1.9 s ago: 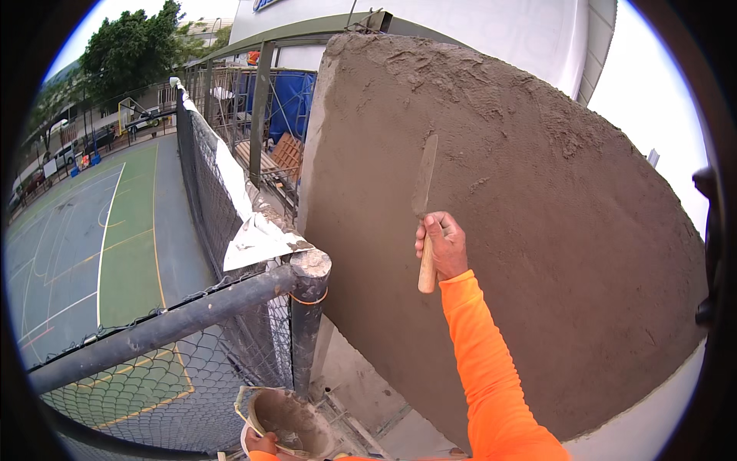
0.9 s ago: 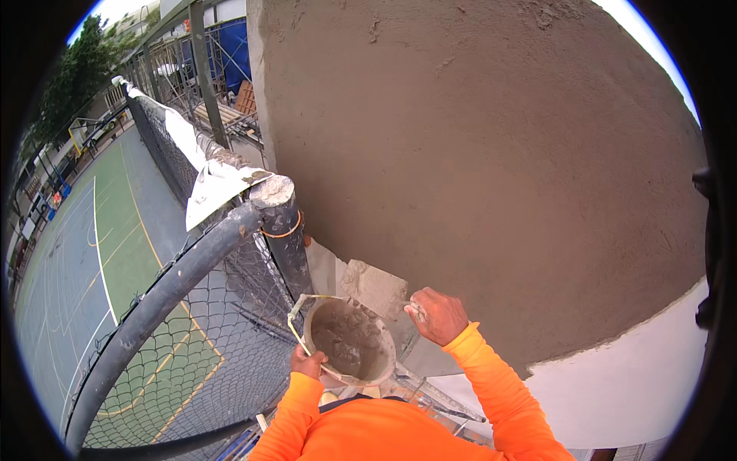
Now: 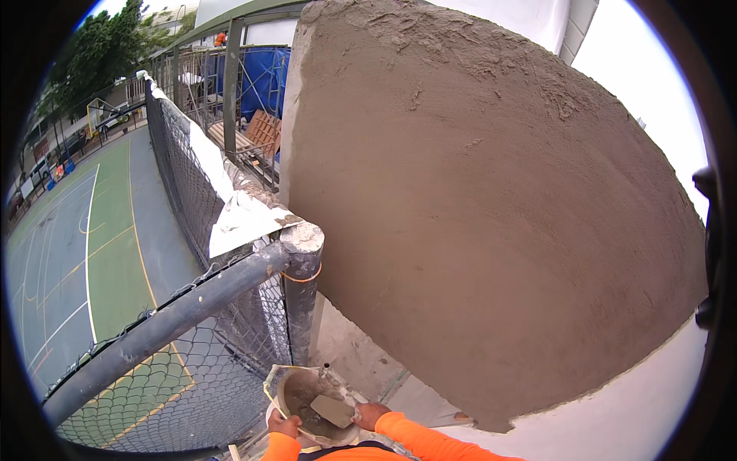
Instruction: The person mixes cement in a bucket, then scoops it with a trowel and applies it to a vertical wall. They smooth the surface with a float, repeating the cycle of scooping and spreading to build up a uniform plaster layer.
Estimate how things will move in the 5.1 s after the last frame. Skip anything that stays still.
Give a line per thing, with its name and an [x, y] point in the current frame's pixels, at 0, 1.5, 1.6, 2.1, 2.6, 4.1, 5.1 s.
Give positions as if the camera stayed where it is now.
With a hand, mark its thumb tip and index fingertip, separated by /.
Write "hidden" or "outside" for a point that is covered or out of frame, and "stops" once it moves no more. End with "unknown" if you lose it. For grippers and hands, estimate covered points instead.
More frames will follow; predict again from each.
steel trowel with wooden handle: [342, 414] [344, 403] [343, 405] [327, 434] [323, 433] hidden hidden
cement-caked mortar bucket with yellow handle: [316, 405] [330, 406] [328, 408] [318, 433] [309, 432] stops
rectangular wooden plastering float: hidden outside outside outside outside [219, 442] [641, 227]
left hand: [297, 418]/[290, 408] [329, 419]/[321, 420] [331, 421]/[322, 422] [317, 452]/[312, 452] outside [257, 459]/outside [159, 298]/[147, 290]
right hand: [352, 418]/[359, 411] [368, 400]/[357, 392] [368, 401]/[358, 394] [363, 440]/[355, 436] [353, 429]/[347, 426] outside/[255, 451] [607, 251]/[631, 249]

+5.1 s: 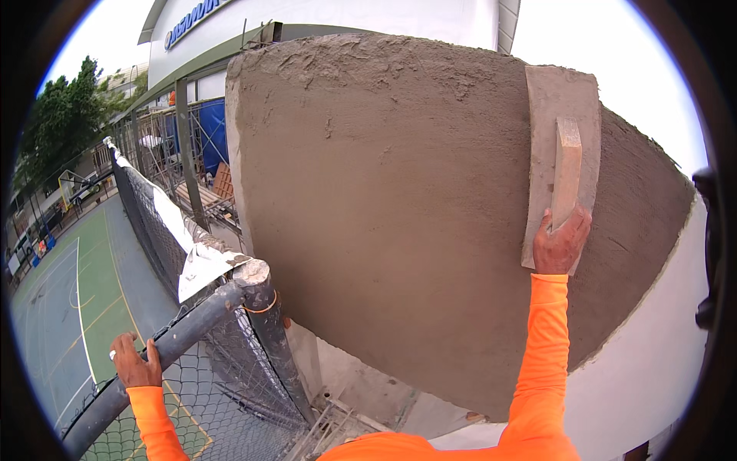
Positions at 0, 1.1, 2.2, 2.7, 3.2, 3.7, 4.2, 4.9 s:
rectangular wooden plastering float: [562, 169] [446, 164] [341, 166] [327, 102] [352, 154] [335, 174] [264, 89] [234, 104]
right hand: [550, 210]/[575, 199] [466, 206]/[476, 168] [367, 186]/[350, 159] [386, 121]/[387, 80] [407, 184]/[397, 143] [383, 200]/[365, 163] [307, 86]/[312, 55] [242, 104]/[238, 89]

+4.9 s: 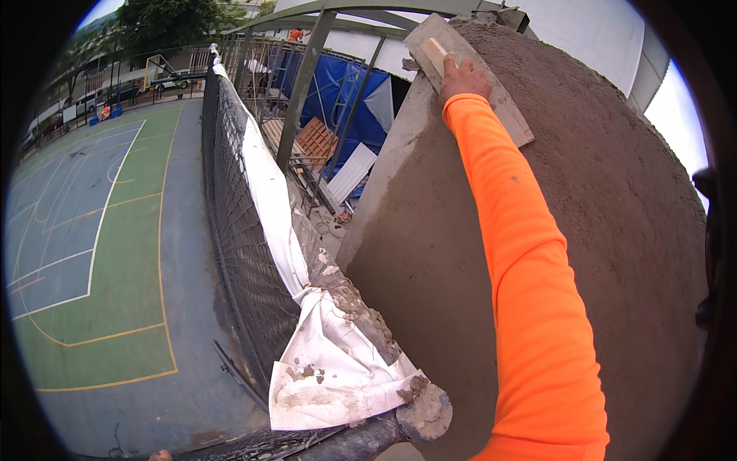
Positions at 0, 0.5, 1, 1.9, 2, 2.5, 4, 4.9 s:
rectangular wooden plastering float: [468, 81] [467, 119] [472, 112] [518, 88] [524, 91] [663, 250] [588, 154] [483, 92]
right hand: [451, 83]/[453, 60] [453, 127]/[454, 100] [461, 114]/[443, 90] [506, 85]/[491, 57] [514, 89]/[498, 59] [658, 280]/[674, 239] [592, 171]/[574, 123] [477, 96]/[454, 69]

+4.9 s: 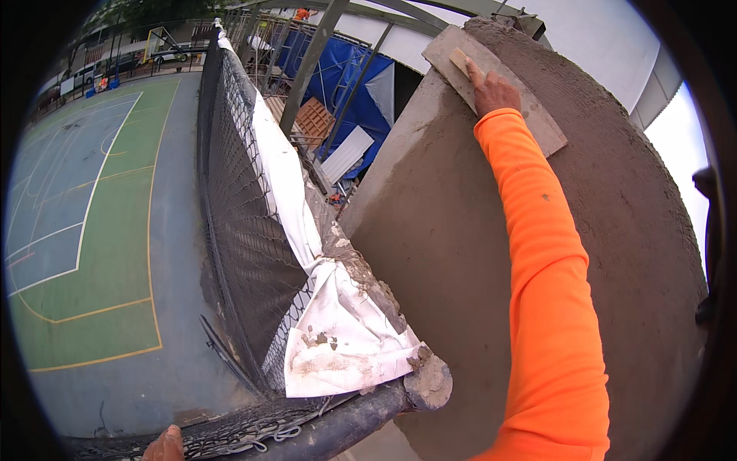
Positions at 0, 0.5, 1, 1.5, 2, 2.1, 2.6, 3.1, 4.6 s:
rectangular wooden plastering float: [494, 91] [509, 103] [584, 163] [651, 358] [544, 305] [540, 346] [618, 257] [616, 317] [550, 292]
left hand: outside/[175, 430] [215, 456]/[173, 431] [203, 448]/[169, 426] [196, 434]/[166, 412] [190, 431]/[166, 414] [197, 436]/[174, 419] [216, 443]/[182, 429] [213, 442]/[182, 428] [220, 447]/[188, 436]
right hand: [488, 94]/[469, 66] [501, 104]/[485, 74] [585, 167]/[571, 126] [638, 379]/[661, 364] [536, 313]/[526, 285] [536, 353]/[525, 331] [614, 273]/[616, 233] [615, 338]/[617, 308] [545, 300]/[528, 276]

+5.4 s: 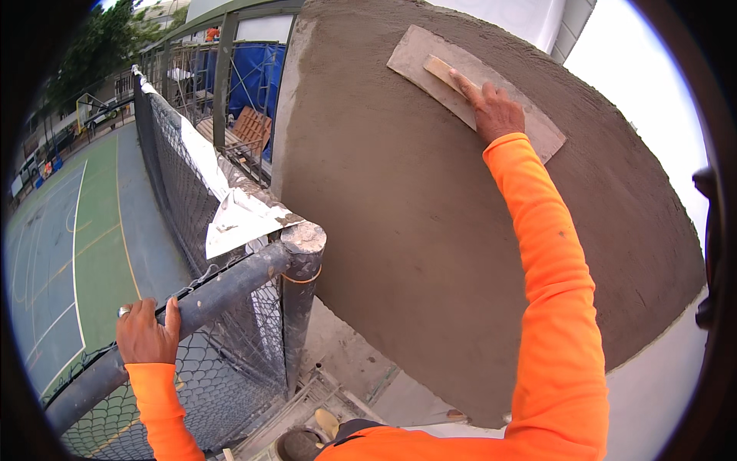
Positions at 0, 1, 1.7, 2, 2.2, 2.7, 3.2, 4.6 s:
rectangular wooden plastering float: [477, 95] [402, 374] [431, 226] [395, 143] [379, 110] [372, 39] [424, 30] [492, 117]
left hand: [169, 303]/[154, 312] [201, 352]/[186, 328] [203, 428]/[192, 417] [172, 302]/[146, 294] [177, 308]/[153, 310] [177, 308]/[154, 313] stops
right hand: [487, 103]/[453, 71] [414, 394]/[415, 371] [447, 252]/[436, 227] [393, 149]/[382, 131] [371, 112]/[363, 96] [366, 35]/[354, 18] [427, 29]/[414, 6] [492, 141]/[498, 109]

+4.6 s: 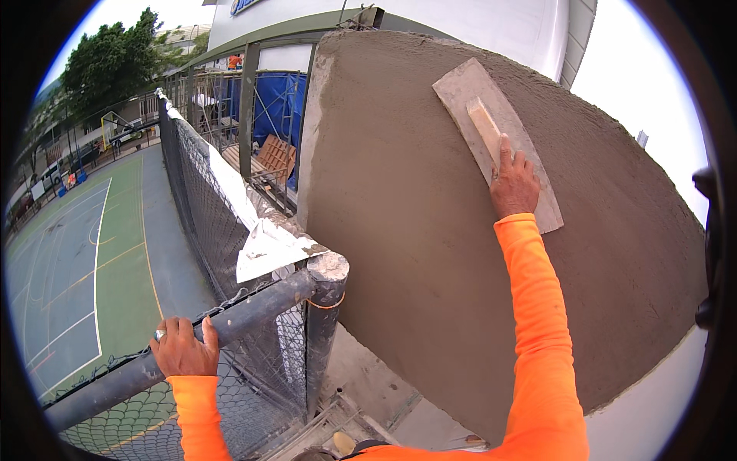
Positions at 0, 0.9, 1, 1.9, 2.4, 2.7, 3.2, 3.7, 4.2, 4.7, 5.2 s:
rectangular wooden plastering float: [501, 146] [388, 143] [404, 109] [623, 285] [547, 296] [503, 219] [381, 112] [377, 96] [402, 86] [531, 124] [494, 322]
left hand: [203, 322]/[188, 330] [202, 330]/[183, 329] [203, 331]/[184, 329] [196, 317]/[182, 325] [197, 318]/[182, 325] [201, 325]/[187, 333] [207, 327]/[184, 331] [209, 328]/[184, 333] [205, 328]/[182, 329] [202, 324]/[186, 331] [217, 343]/[201, 330]
right hand: [502, 170]/[506, 139] [374, 145]/[365, 130] [393, 116]/[386, 97] [601, 300]/[626, 305] [529, 314]/[552, 307] [504, 238]/[500, 206] [369, 110]/[353, 96] [361, 91]/[348, 76] [388, 79]/[374, 62] [539, 134]/[528, 98] [502, 347]/[511, 318]

